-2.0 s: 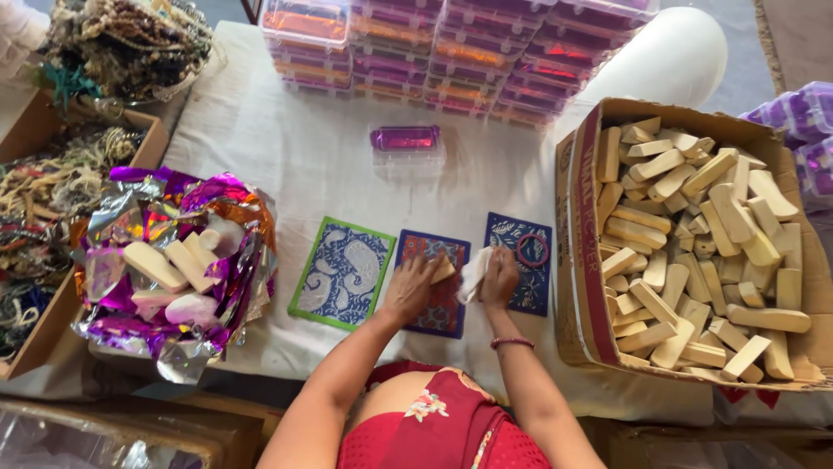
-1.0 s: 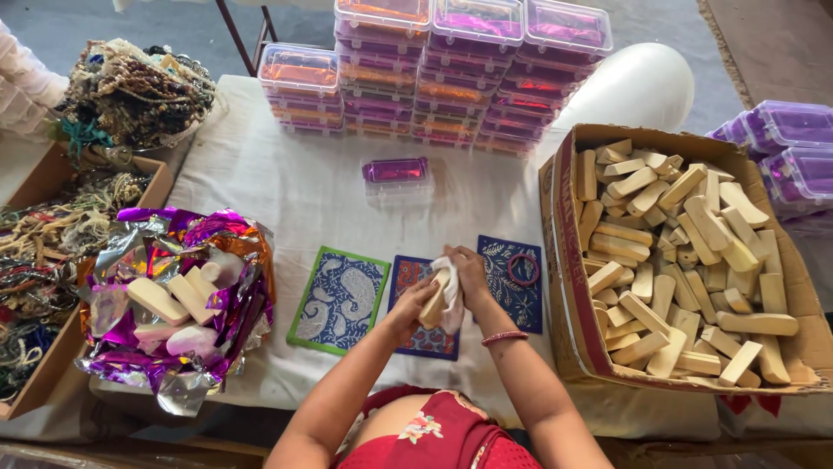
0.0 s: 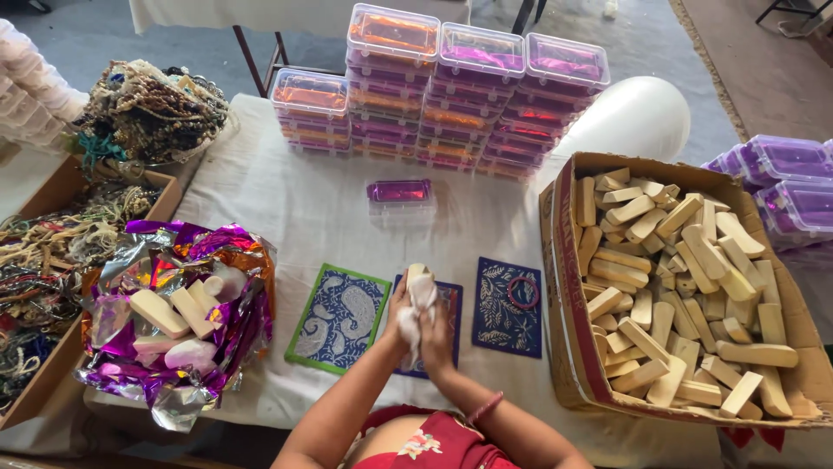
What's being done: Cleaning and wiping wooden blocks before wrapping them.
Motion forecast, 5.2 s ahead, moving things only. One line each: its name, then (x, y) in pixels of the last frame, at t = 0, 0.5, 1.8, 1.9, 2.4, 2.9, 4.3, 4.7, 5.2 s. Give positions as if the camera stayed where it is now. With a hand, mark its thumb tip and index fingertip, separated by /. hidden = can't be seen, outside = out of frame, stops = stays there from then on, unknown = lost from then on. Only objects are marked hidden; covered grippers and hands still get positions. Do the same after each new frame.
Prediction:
white wiping cloth: (416, 313) (419, 276) (424, 288) (410, 301) (426, 285) (443, 260) (434, 292) (481, 258) (432, 296)
pale wooden block: (416, 287) hidden (412, 274) (404, 271) (413, 269) (438, 296) (433, 261) (451, 289) (408, 317)
left hand: (414, 282)/(418, 272) (423, 283)/(436, 279) (405, 279)/(408, 264) (393, 274)/(404, 267) (411, 276)/(408, 256) (433, 274)/(440, 259) (432, 283)/(433, 256) (451, 307)/(443, 275) (414, 322)/(397, 280)
right hand: (427, 306)/(435, 289) (425, 297)/(425, 274) (431, 298)/(430, 279) (417, 315)/(420, 290) (438, 288)/(436, 268) (457, 261)/(456, 242) (468, 288)/(456, 268) (482, 253)/(490, 241) (418, 313)/(416, 296)

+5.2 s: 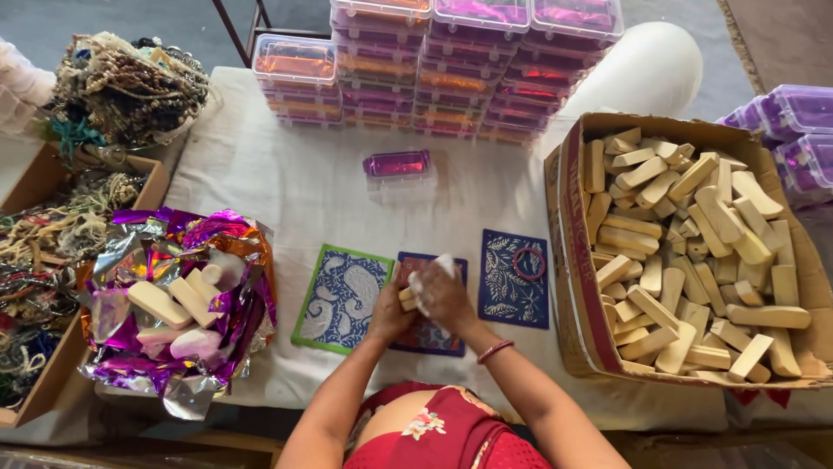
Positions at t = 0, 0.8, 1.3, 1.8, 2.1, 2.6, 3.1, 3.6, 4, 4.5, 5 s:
white wiping cloth: (432, 276) (442, 284) (419, 290) (427, 271) (457, 293) (423, 284) (427, 284) (463, 240) (455, 227) (436, 255) (455, 267)
pale wooden block: (409, 298) (406, 282) (404, 272) (427, 294) (441, 307) (430, 263) (412, 261) (447, 268) (444, 275) (429, 299) (432, 266)
left hand: (415, 303)/(396, 261) (408, 297)/(399, 259) (400, 267)/(398, 257) (413, 268)/(431, 260) (442, 275)/(451, 279) (415, 258)/(430, 249) (407, 251)/(404, 233) (446, 278)/(458, 258) (433, 267)/(452, 266) (427, 273)/(446, 273) (415, 263)/(414, 261)
right hand: (419, 294)/(416, 277) (407, 298)/(406, 273) (412, 299)/(414, 273) (405, 294)/(403, 273) (434, 247)/(437, 257) (413, 300)/(417, 269) (430, 290)/(433, 270) (466, 263)/(486, 238) (468, 234)/(471, 216) (429, 269)/(427, 257) (443, 265)/(455, 252)

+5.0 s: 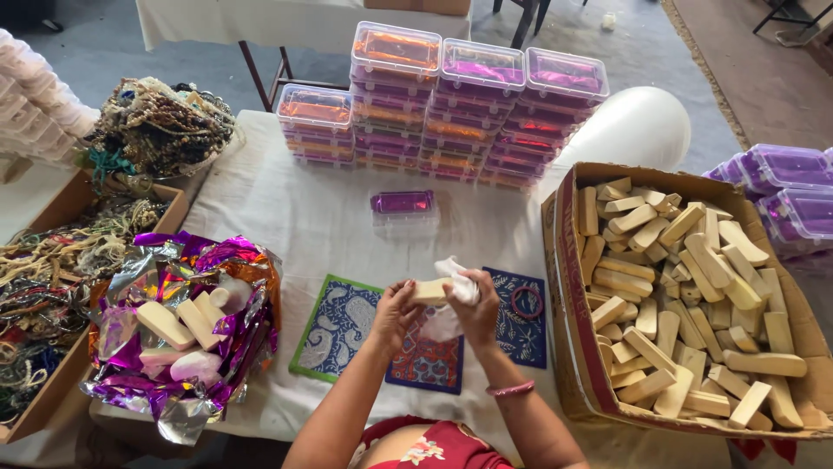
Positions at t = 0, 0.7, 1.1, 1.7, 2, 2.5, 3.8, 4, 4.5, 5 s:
white wiping cloth: (454, 292) (405, 309) (438, 280) (438, 299) (411, 306) (394, 347) (443, 311) (436, 310) (498, 292) (498, 292)
pale wooden block: (432, 290) (425, 281) (430, 311) (411, 317) (407, 309) (400, 296) (405, 302) (405, 302) (405, 302) (403, 312)
pale wooden block: hidden hidden hidden hidden hidden (431, 309) hidden hidden (385, 294) (386, 308)
left hand: (416, 288)/(415, 286) (419, 277)/(434, 275) (428, 289)/(436, 278) (398, 294)/(420, 295) (426, 302)/(437, 303) (393, 282)/(397, 269) (431, 303)/(440, 294) (428, 300)/(441, 295) (376, 286)/(388, 289) (375, 300)/(392, 295)
right hand: (443, 289)/(455, 277) (410, 320)/(410, 292) (450, 283)/(442, 277) (442, 314)/(449, 299) (423, 309)/(429, 277) (419, 350)/(407, 331) (439, 299)/(442, 269) (435, 311)/(439, 280) (432, 317)/(434, 287) (403, 327)/(399, 307)

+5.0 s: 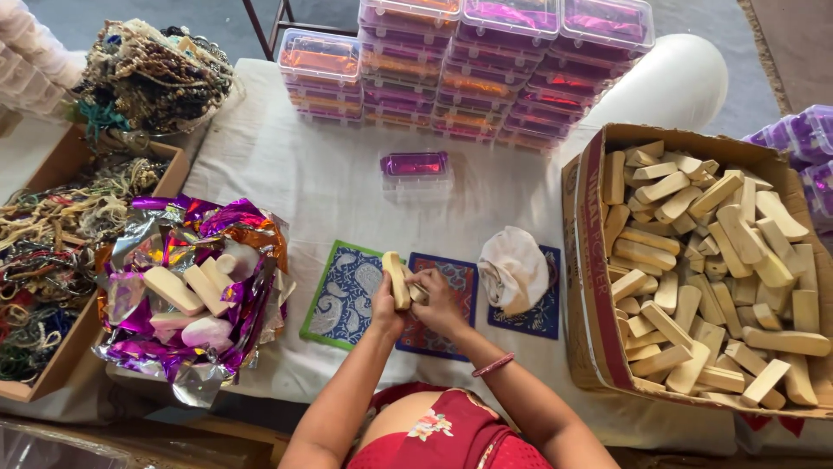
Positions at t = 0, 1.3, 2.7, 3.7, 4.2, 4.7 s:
pale wooden block: (413, 285) (432, 290) (427, 287) (430, 297) (412, 258) (419, 247)
pale wooden block: (396, 280) (430, 301) (426, 298) (423, 307) (404, 267) (411, 255)
purple and silver foil sheet: hidden hidden (267, 275) (401, 265) (407, 290) (422, 301)
left hand: (384, 271)/(401, 266) (409, 308)/(401, 271) (265, 293)/(257, 280) (390, 283)/(387, 259) (397, 307)/(398, 298) (416, 321)/(407, 278)
right hand: (412, 300)/(409, 280) (448, 302)/(456, 268) (283, 288)/(288, 283) (436, 318)/(438, 280) (412, 273)/(418, 252) (416, 270)/(426, 245)

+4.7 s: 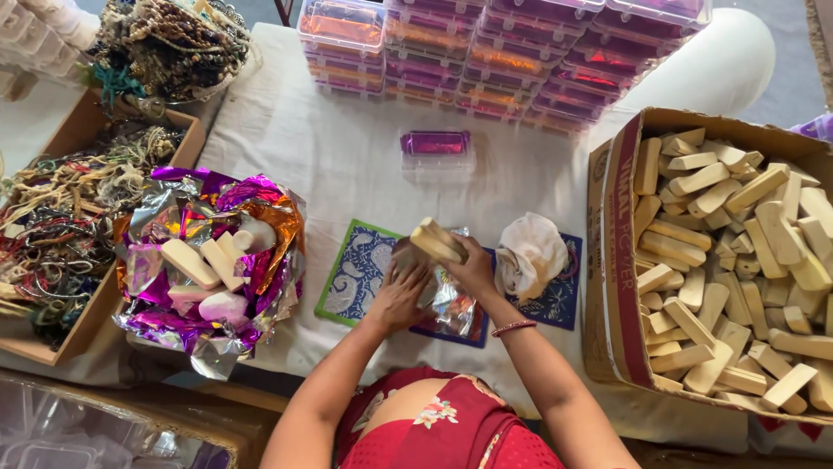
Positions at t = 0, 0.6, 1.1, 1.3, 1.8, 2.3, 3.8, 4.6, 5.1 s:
pale wooden block: (444, 240) (446, 257) (455, 257) (455, 256) hidden hidden hidden hidden hidden
pale wooden block: (435, 248) (444, 268) (453, 268) (452, 267) hidden hidden hidden hidden hidden
purple and silver foil sheet: (442, 293) (445, 248) (444, 247) (444, 245) (445, 244) (445, 243) (449, 257) (449, 264) (451, 263)
left hand: (435, 313)/(428, 269) (439, 285)/(432, 237) (440, 278)/(442, 254) (447, 294)/(440, 252) (432, 260)/(427, 251) (433, 252)/(424, 245) (442, 283)/(442, 264) (441, 285)/(439, 265) (442, 272)/(436, 264)
right hand: (438, 262)/(449, 236) (450, 279)/(451, 248) (461, 298)/(463, 292) (465, 286)/(468, 281) (461, 252)/(465, 250) (468, 252)/(465, 241) (456, 285)/(450, 262) (454, 281)/(455, 263) (455, 259)/(465, 239)

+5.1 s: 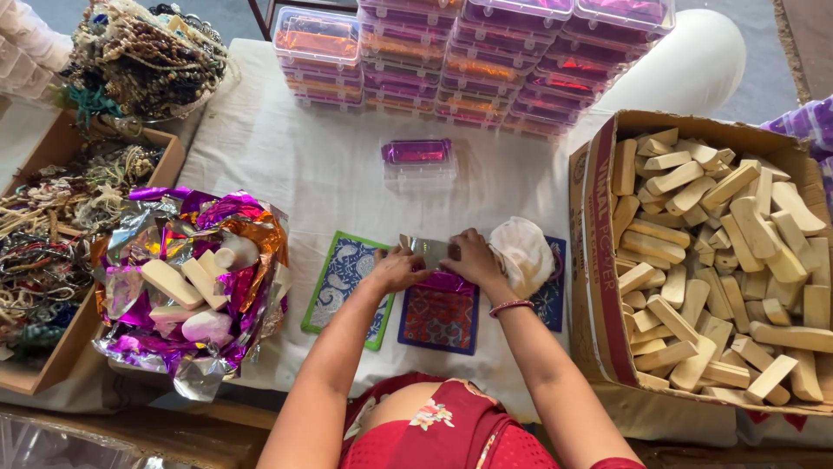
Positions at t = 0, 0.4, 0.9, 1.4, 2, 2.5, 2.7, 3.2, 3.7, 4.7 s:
purple and silver foil sheet: (437, 266) (440, 270) (432, 274) (433, 270) (429, 275) (429, 275) (434, 261) (423, 178) (416, 167) (415, 162)
left hand: (429, 275)/(423, 268) (427, 275)/(426, 264) (429, 276)/(421, 262) (423, 274)/(421, 267) (411, 284)/(417, 270) (418, 284)/(425, 274) (421, 242)/(414, 236) (400, 161)/(391, 141) (401, 171)/(403, 157) (410, 188)/(397, 159)
right hand: (441, 261)/(450, 241) (443, 272)/(447, 253) (443, 281)/(443, 264) (446, 284)/(449, 275) (449, 287)/(446, 270) (448, 287)/(440, 272) (447, 277)/(444, 265) (449, 192)/(445, 182) (429, 172)/(422, 162) (427, 183)/(441, 157)

